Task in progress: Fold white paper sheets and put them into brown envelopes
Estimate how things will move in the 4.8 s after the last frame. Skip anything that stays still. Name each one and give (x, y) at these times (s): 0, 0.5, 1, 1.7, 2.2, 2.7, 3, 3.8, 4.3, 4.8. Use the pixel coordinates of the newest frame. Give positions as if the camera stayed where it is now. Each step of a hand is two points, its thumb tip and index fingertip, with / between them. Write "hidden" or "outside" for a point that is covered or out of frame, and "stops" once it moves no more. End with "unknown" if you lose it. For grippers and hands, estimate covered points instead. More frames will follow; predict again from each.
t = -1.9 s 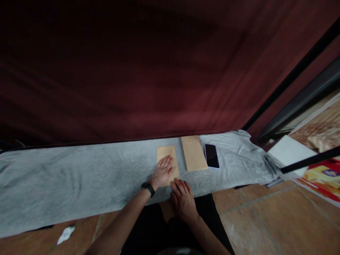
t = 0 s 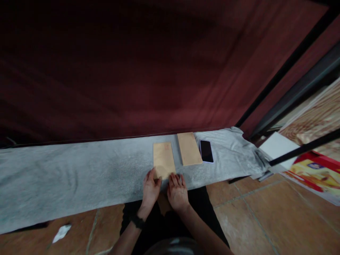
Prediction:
brown paper envelope: (164, 159) (163, 157) (169, 157) (165, 162) (164, 161) (164, 161) (165, 162) (182, 149) (190, 147) (190, 147)
left hand: (159, 177)/(156, 169) (166, 172)/(160, 163) (167, 175)/(160, 167) (156, 178)/(157, 171) (173, 163)/(174, 155) (162, 177)/(158, 166) (160, 182)/(157, 171) (181, 167)/(179, 166) (187, 161)/(186, 160) (184, 161)/(183, 156)
right hand: (168, 186)/(168, 176) (171, 178)/(170, 169) (170, 171)/(166, 178) (169, 185)/(168, 174) (168, 187)/(169, 175) (172, 184)/(174, 173) (177, 174)/(176, 168) (196, 163)/(194, 162) (203, 159)/(203, 157) (203, 162)/(201, 159)

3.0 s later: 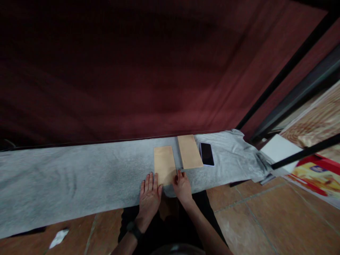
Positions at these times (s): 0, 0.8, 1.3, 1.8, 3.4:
brown paper envelope: (165, 165) (183, 152) (190, 150) (190, 150) hidden
left hand: (160, 186)/(157, 175) (181, 171)/(179, 169) (187, 165)/(186, 163) (185, 164)/(184, 159) unknown
right hand: (177, 178)/(176, 171) (196, 166)/(194, 166) (204, 163)/(203, 160) (203, 165)/(202, 162) unknown

